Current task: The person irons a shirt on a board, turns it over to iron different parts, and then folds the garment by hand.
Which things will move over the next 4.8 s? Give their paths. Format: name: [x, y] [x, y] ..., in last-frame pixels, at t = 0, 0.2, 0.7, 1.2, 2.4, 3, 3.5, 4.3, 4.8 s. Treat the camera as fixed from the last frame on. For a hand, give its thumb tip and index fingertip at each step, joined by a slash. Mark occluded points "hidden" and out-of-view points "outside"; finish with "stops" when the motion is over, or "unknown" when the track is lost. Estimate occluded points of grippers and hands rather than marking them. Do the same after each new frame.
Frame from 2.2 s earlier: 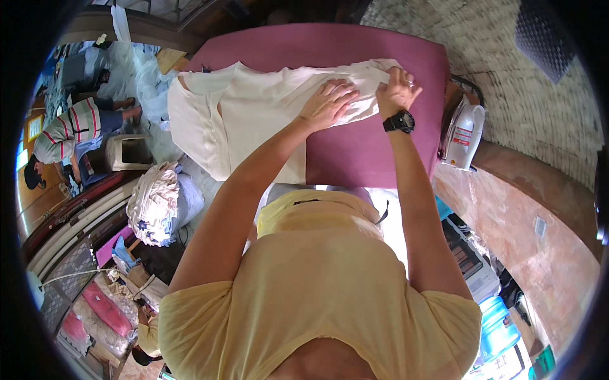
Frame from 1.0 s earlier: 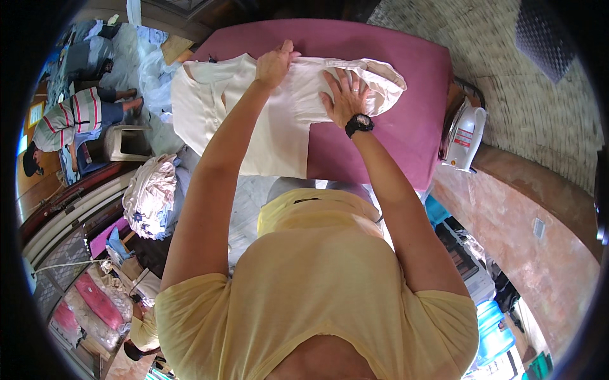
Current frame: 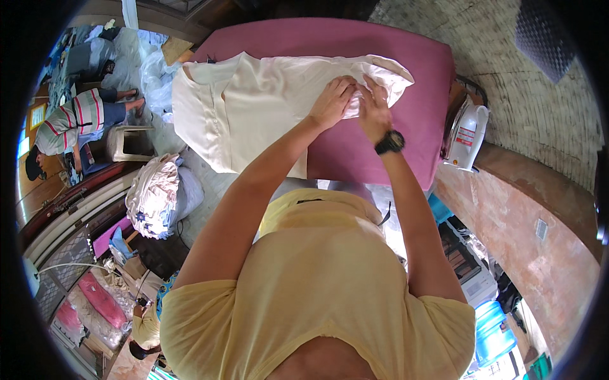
white electric iron: [466, 134] [468, 136] [467, 135] [467, 135] [449, 129] [339, 93] [324, 82] [324, 87] [308, 70]
left hand: [355, 101]/[361, 82] [363, 108]/[370, 87] [359, 101]/[368, 81] [363, 103]/[369, 84] [367, 79]/[370, 76] [290, 58]/[287, 51] [284, 55]/[283, 49] [301, 49]/[295, 47] [274, 57]/[267, 52]
right hand: [368, 98]/[369, 84] [459, 115]/[474, 120] [393, 63]/[400, 58] [388, 73]/[392, 57] [446, 109]/[454, 114] [328, 87]/[354, 81] [309, 79]/[330, 74] [311, 81]/[338, 77] [291, 63]/[315, 62]

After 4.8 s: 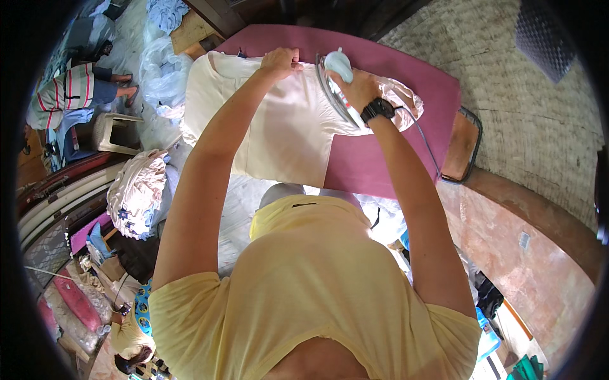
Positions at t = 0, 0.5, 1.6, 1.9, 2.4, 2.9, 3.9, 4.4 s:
white electric iron: [340, 87] [319, 93] [336, 108] [329, 103] [363, 99] [331, 87] [388, 135] [350, 125]
left hand: [299, 67]/[293, 61] [289, 46]/[282, 43] [313, 136]/[308, 135] [297, 60]/[291, 55] [303, 70]/[297, 64] [290, 63]/[290, 58] [302, 72]/[291, 60] [300, 65]/[294, 65]
right hand: [327, 78]/[345, 81] [307, 86]/[324, 80] [326, 94]/[340, 92] [319, 94]/[331, 91] [353, 88]/[369, 91] [315, 78]/[333, 80] [397, 118]/[396, 134] [344, 133]/[355, 120]

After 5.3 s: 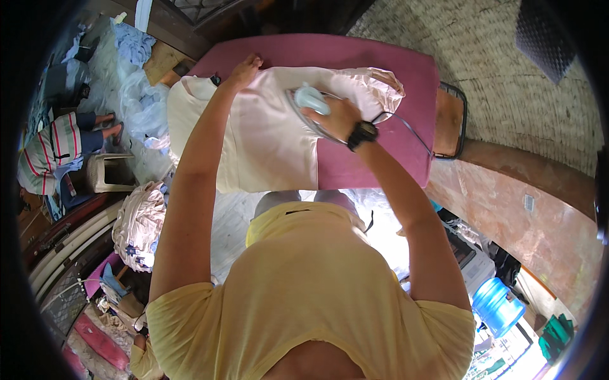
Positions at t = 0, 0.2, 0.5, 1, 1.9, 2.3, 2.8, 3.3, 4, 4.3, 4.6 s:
cream button-up shirt: [255, 123] [257, 123] [253, 125] [260, 124] [259, 130] [248, 137] [151, 233] [167, 334] [179, 301] [146, 222] [69, 208]
white electric iron: [318, 113] [350, 98] [318, 103] [376, 117] [450, 132] [447, 129] [464, 139] stops
left hand: [259, 63]/[259, 59] [263, 64]/[262, 59] [254, 64]/[256, 60] [259, 66]/[260, 60] [263, 86]/[259, 85] [229, 91]/[229, 88] [91, 303]/[83, 279] outside [108, 353]/[100, 342] [61, 295]/[58, 287] [84, 329]/[83, 321]
right hand: [306, 107]/[320, 100] [337, 94]/[351, 89] [302, 102]/[313, 89] [367, 102]/[379, 106] [456, 113]/[456, 123] [454, 109]/[455, 122] [328, 113]/[339, 80] [222, 282]/[208, 275] [300, 190]/[290, 172] [242, 35]/[238, 10] outside

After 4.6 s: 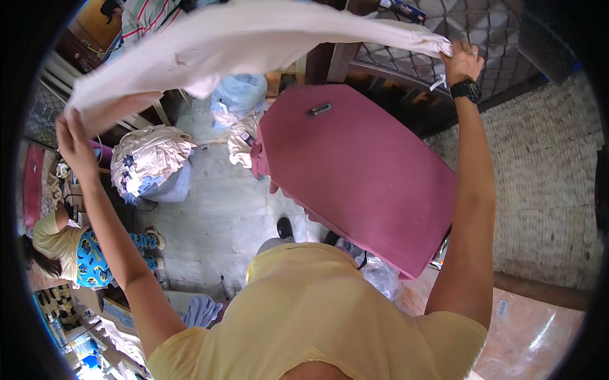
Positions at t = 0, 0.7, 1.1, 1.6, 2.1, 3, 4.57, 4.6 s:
cream button-up shirt: [224, 43] [336, 157] [339, 158] [341, 163] stops
left hand: [73, 116]/[79, 112] [296, 219]/[296, 211] [343, 210]/[338, 198] [339, 218]/[341, 213] [340, 209]/[346, 207] [410, 161]/[417, 160] [398, 196]/[407, 193] [398, 195]/[406, 193]
right hand: [440, 55]/[449, 45] [440, 173]/[443, 165] [426, 172]/[432, 169] [431, 185]/[437, 188] [406, 201]/[409, 199] [396, 200]/[399, 205] [379, 201]/[383, 203] [378, 202]/[382, 203]

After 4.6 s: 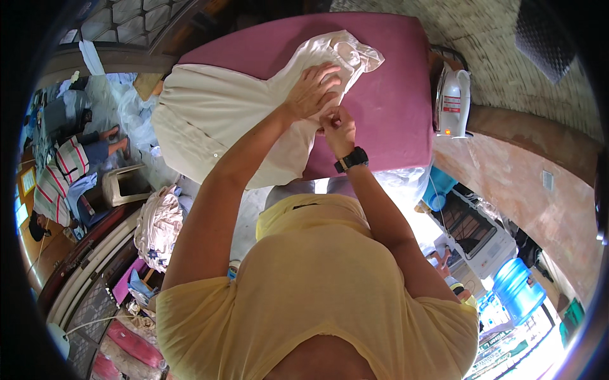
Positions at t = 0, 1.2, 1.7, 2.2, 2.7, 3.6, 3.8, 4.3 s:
left hand: [336, 94]/[344, 83] [314, 85]/[317, 70] [330, 86]/[332, 68] [334, 85]/[342, 67] [337, 90]/[344, 68] [308, 119]/[308, 105] [307, 161]/[313, 139] [307, 114]/[310, 101]
right hand: [321, 118]/[327, 115] [330, 79]/[333, 60] [357, 72]/[365, 70] [335, 90]/[340, 81] [328, 99]/[338, 101] [309, 78]/[310, 61] [301, 89]/[304, 62] [305, 94]/[305, 61]

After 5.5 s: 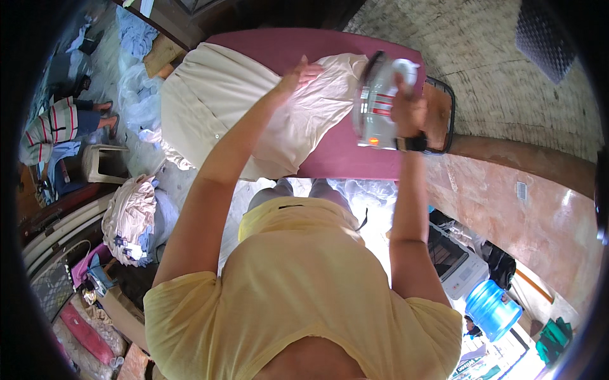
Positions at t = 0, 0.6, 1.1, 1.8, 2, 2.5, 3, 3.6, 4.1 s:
cream button-up shirt: [252, 112] [250, 110] [254, 108] [244, 109] stops
white electric iron: [384, 102] [331, 121] [323, 83] [316, 98] [303, 72] [301, 100] [292, 86] [301, 117] [316, 97]
left hand: [305, 61]/[314, 63] [338, 66]/[335, 54] [314, 40]/[315, 36] [283, 78]/[281, 72] [275, 86]/[269, 78] [270, 80]/[271, 71] [265, 64]/[266, 64] [272, 66]/[278, 60] [269, 67]/[279, 59]
right hand: [388, 85]/[398, 80] [329, 105]/[339, 116] [324, 64]/[339, 69] [305, 82]/[321, 88] [293, 55]/[311, 65] [290, 87]/[307, 91] [283, 67]/[298, 78] [292, 106]/[302, 108] [318, 76]/[321, 87]

